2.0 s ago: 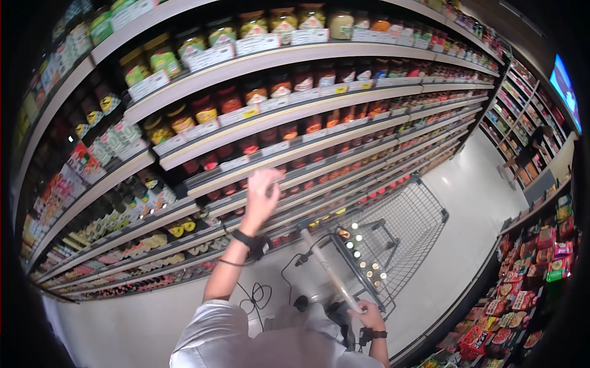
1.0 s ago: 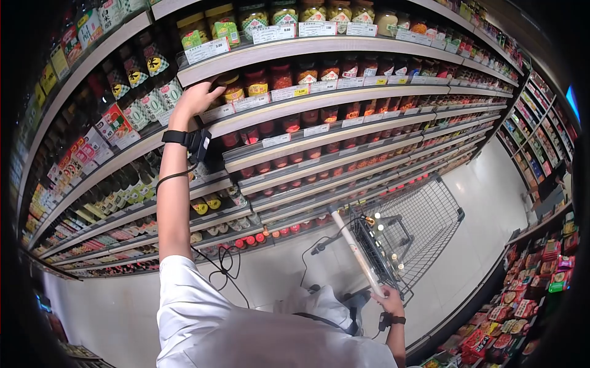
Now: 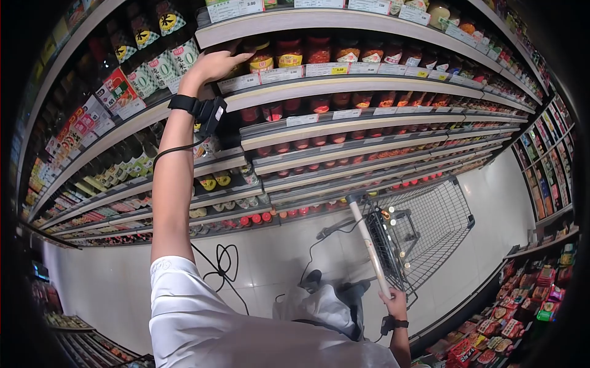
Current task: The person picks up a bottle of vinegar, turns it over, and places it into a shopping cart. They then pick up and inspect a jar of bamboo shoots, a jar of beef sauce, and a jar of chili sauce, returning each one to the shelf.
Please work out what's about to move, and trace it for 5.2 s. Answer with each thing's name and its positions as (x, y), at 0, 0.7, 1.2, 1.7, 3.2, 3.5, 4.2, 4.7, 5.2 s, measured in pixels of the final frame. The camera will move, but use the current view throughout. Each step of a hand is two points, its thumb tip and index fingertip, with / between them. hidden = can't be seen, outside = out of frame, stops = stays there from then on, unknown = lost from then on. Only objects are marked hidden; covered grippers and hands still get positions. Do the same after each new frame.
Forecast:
wire shopping cart: (415, 235) (448, 256) (448, 256) (448, 256) (419, 237) (419, 238) (418, 234) (417, 235) (425, 230)
left hand: (235, 61)/(248, 53) (251, 57)/(230, 65) (236, 59)/(242, 58) (246, 56)/(221, 71) (267, 56)/(243, 58) (265, 50)/(252, 47) (292, 50)/(268, 59) (289, 50)/(267, 58) (333, 125)/(341, 114)
right hand: (379, 294)/(384, 295) (501, 324)/(490, 329) unknown

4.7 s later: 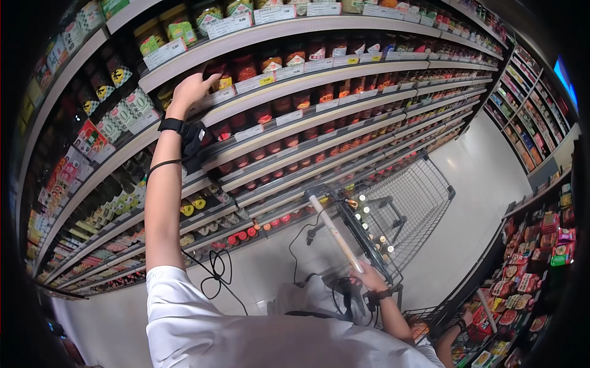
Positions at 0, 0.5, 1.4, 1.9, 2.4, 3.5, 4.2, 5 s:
wire shopping cart: (389, 215) (396, 209) (405, 203) (402, 207) (387, 216) (348, 231) (319, 239) (299, 252)
left hand: (219, 75)/(205, 86) (260, 131)/(264, 120) (355, 248)/(363, 239) (351, 247)/(333, 227) (330, 252)/(316, 242) (263, 275)/(257, 280) (235, 277)/(221, 271) (208, 249)/(206, 246)
right hand: (350, 273)/(349, 266) (353, 268)/(359, 264) (369, 276)/(364, 266) (361, 280)/(361, 273) (340, 284)/(341, 278) (413, 218)/(415, 214) (402, 234)/(398, 230) (386, 250)/(386, 230)

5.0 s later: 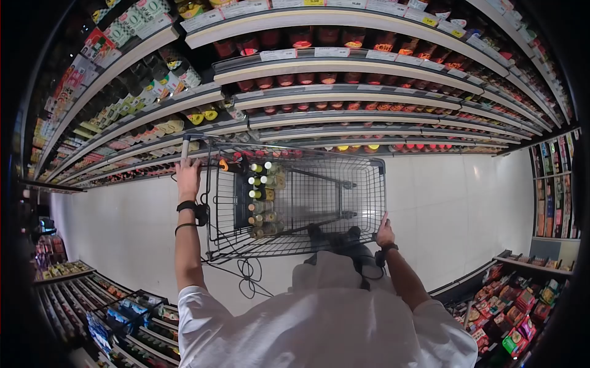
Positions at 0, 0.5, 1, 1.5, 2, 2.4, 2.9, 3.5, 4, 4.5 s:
wire shopping cart: (293, 198) (284, 197) (284, 196) (285, 197) (285, 197) (276, 195) (271, 197) (275, 196) (289, 200) (287, 201)
black and orange barcode scanner: (228, 166) (204, 207) (230, 236) (213, 266) (206, 272) (168, 263) (258, 252) (290, 223) stops
left hand: (200, 167)/(199, 164) (173, 212)/(167, 216) (202, 257)/(196, 258) (195, 273)/(185, 277) (162, 293)/(154, 298) (155, 278)/(149, 281) (233, 267)/(235, 264) (282, 239)/(285, 236) (282, 240)/(284, 238) (285, 248)/(281, 246)
right hand: (380, 231)/(389, 211) (374, 230)/(382, 210) (374, 229)/(381, 210) (376, 227)/(383, 208) (377, 227)/(382, 208) (376, 229)/(381, 208) (375, 228)/(380, 207) (372, 229)/(374, 212) (374, 223)/(375, 207) (371, 219)/(373, 207)

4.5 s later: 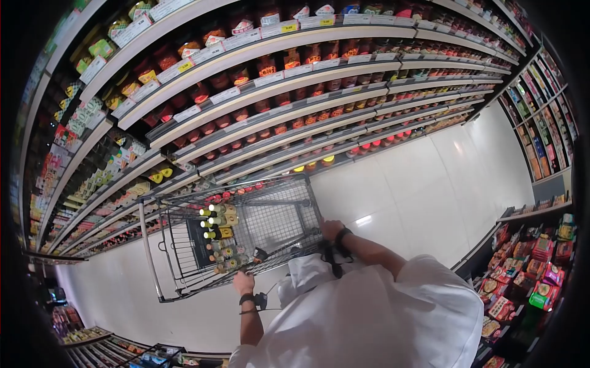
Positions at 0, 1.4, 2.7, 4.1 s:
wire shopping cart: (240, 232) (307, 166) (222, 211) (222, 211)
orange-labelled jar of bamboo shoots: (313, 54) (313, 54) (313, 54) (321, 75)
left hand: (249, 274)/(246, 273) (319, 248)/(318, 245) (293, 270)/(286, 264) (278, 258)/(272, 251)
right hand: (323, 230)/(324, 218) (374, 100)/(371, 94) (332, 63)/(330, 42) (321, 80)/(321, 58)

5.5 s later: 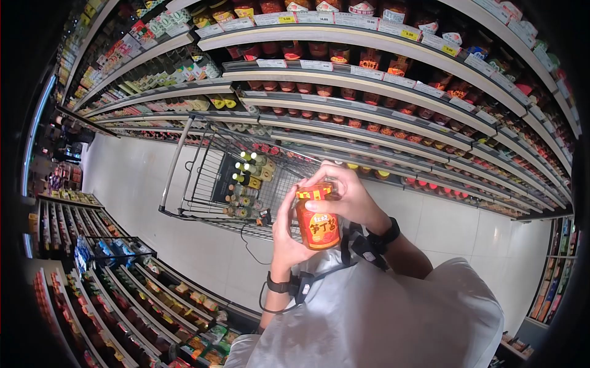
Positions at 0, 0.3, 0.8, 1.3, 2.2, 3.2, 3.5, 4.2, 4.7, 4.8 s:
orange-labelled jar of bamboo shoots: (318, 217) (317, 214) (320, 208) (325, 208) (314, 210) (332, 211) (332, 212) (297, 206) (258, 189) (256, 188)
left hand: (335, 242)/(292, 187) (334, 237)/(290, 184) (328, 228)/(301, 181) (336, 233)/(303, 179) (332, 236)/(294, 181) (343, 239)/(305, 188) (342, 237)/(310, 190) (305, 227)/(279, 192) (303, 235)/(300, 235) (301, 235)/(300, 235)
right hand: (309, 207)/(309, 189) (309, 202)/(306, 186) (329, 171)/(300, 181) (333, 166)/(305, 188) (326, 189)/(317, 177) (342, 176)/(306, 191) (341, 177)/(307, 192) (295, 215)/(297, 187) (258, 196)/(259, 182) (255, 195)/(257, 182)

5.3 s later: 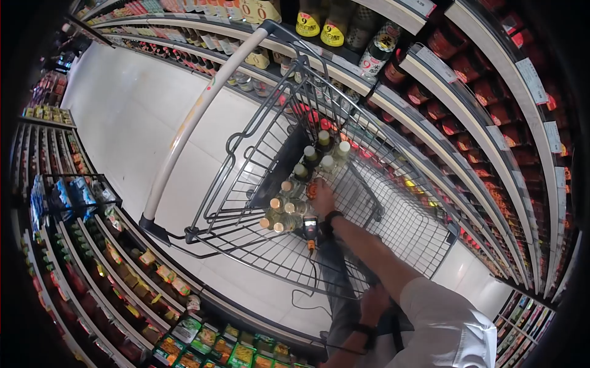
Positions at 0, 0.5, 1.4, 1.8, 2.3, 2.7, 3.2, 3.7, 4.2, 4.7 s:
wire shopping cart: (318, 184) (318, 184) (352, 211) (350, 210) (355, 206) (361, 206) (364, 217) (366, 221) (376, 226) (372, 218)
orange-labelled jar of bamboo shoots: (313, 190) (316, 198) (329, 204) stops
left hand: (387, 296)/(381, 293) (398, 296)/(392, 295) (402, 304)/(397, 296) (402, 306)/(392, 300) (408, 306)/(396, 296) (428, 299)/(418, 282) (430, 303)/(420, 289) (432, 308)/(427, 294) (437, 313)/(432, 297) (426, 310)/(422, 295)
right hand: (310, 199)/(316, 182) (325, 203)/(326, 184) (510, 276)/(512, 273) (515, 305)/(516, 304) (504, 313)/(505, 311) (541, 273)/(543, 272) unknown

